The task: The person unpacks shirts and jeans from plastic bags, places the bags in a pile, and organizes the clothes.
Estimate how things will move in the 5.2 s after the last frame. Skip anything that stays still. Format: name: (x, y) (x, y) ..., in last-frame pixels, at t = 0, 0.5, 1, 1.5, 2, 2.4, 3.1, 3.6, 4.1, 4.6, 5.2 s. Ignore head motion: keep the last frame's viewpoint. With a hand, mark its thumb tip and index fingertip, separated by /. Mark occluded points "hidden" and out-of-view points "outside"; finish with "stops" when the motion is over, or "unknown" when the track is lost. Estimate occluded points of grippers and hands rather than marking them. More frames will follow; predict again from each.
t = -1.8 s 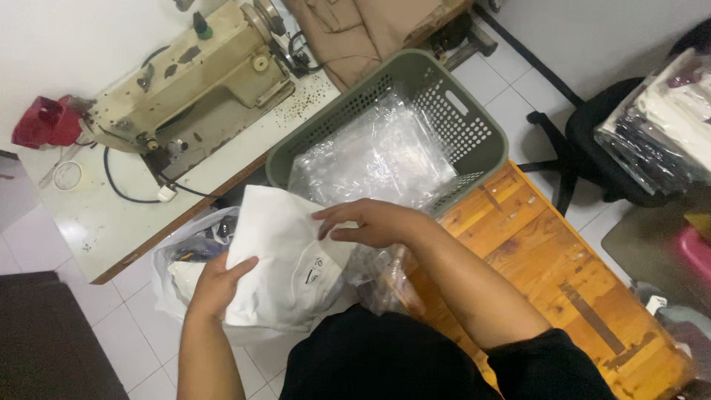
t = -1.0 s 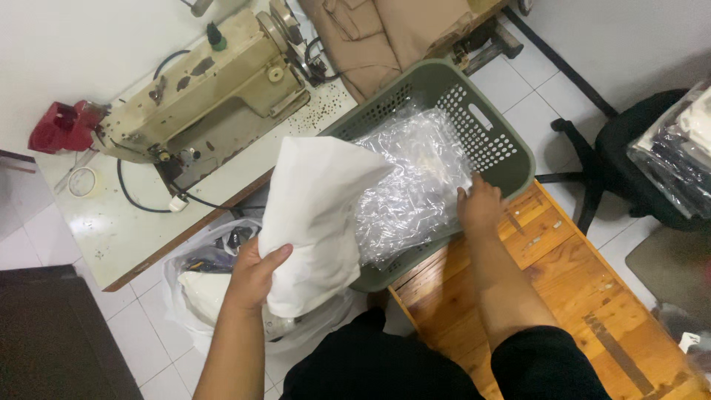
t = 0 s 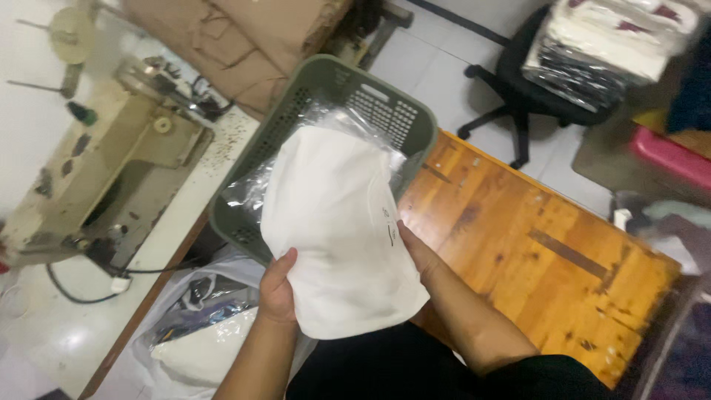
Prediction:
white T-shirt with printed neck label: (337, 231) (504, 282) (532, 289) (520, 293) (515, 292) (531, 304) (521, 304) (514, 305) (537, 312) (510, 299) (532, 263)
left hand: (299, 251)/(306, 222) (463, 281)/(462, 267) (467, 298)/(458, 284) (447, 309)/(441, 298) (447, 316)/(441, 309) (491, 287)/(470, 269) (477, 263)/(482, 264) (463, 284)/(466, 282) (517, 263)/(524, 236) (453, 323)/(435, 300) (467, 287)/(457, 272)
right hand: (391, 216)/(380, 212) (559, 293)/(561, 284) (580, 320)/(613, 321) (575, 318)/(590, 310) (568, 318)/(573, 317) (593, 299)/(615, 287) (580, 314)/(577, 307) (568, 334)/(565, 326) (594, 303)/(606, 279) (542, 345)/(553, 349) (560, 327)/(574, 322)

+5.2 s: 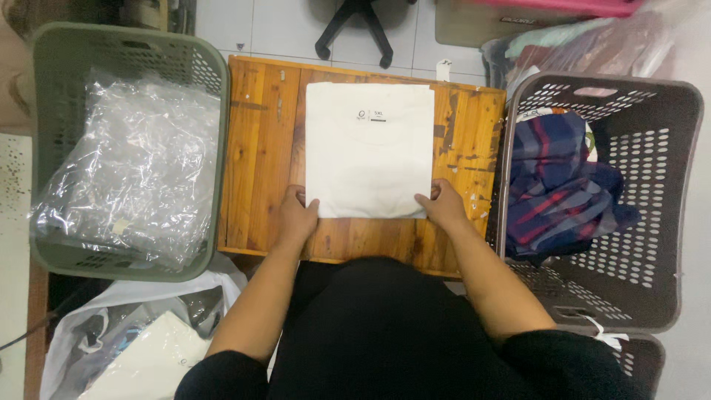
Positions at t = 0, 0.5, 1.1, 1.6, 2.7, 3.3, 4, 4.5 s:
white T-shirt with printed neck label: (369, 151) (370, 151) (369, 170) (364, 192) (363, 184) (367, 177) (353, 173) (359, 176)
left hand: (317, 202)/(305, 193) (314, 204)/(307, 202) (319, 224)/(314, 224) (319, 173)/(307, 165) (381, 196)/(391, 187) (313, 138)/(306, 138) (351, 211)/(338, 181) (380, 186)/(367, 181)
right hand: (417, 197)/(431, 187) (421, 203)/(423, 200) (415, 218)/(417, 215) (414, 166)/(423, 159) (390, 211)/(388, 196) (452, 204)/(449, 188) (413, 196)/(428, 166) (423, 203)/(433, 180)

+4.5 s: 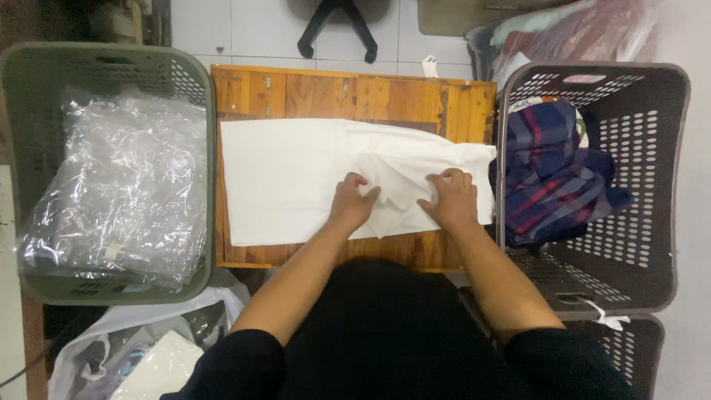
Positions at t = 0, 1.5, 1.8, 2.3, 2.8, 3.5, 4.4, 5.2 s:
white T-shirt with printed neck label: (355, 180) (317, 181) (296, 189) (313, 185) (317, 183) (313, 179) (305, 178) (274, 184)
left hand: (378, 189)/(364, 185) (138, 199)/(131, 193) (78, 212)/(74, 198) (124, 199)/(113, 182) (185, 225)/(162, 210) (278, 234)/(253, 202) (287, 181)/(288, 177) (276, 212)/(265, 202)
right hand: (422, 203)/(430, 179) (380, 208)/(382, 180) (387, 204)/(391, 176) (383, 206)/(390, 174) (443, 185)/(447, 168) (445, 197)/(472, 183) (375, 170)/(384, 144) (369, 183)/(378, 182)

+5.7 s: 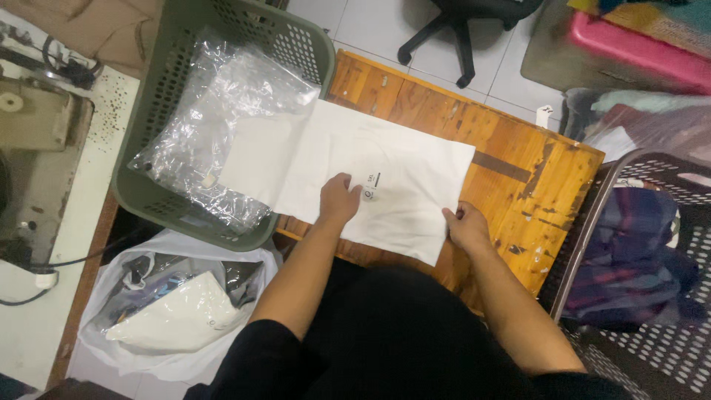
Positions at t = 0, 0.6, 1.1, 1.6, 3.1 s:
white T-shirt with printed neck label: (353, 176) (353, 174) (350, 174) (352, 176) (383, 188)
left hand: (358, 186)/(349, 179) (360, 166)/(356, 166) (363, 173)/(354, 170) (359, 172)/(349, 158) (344, 191)/(338, 182)
right hand: (444, 211)/(452, 212) (447, 217)/(454, 218) (446, 216)/(452, 217) (446, 215)/(452, 216) (478, 223)/(481, 221)

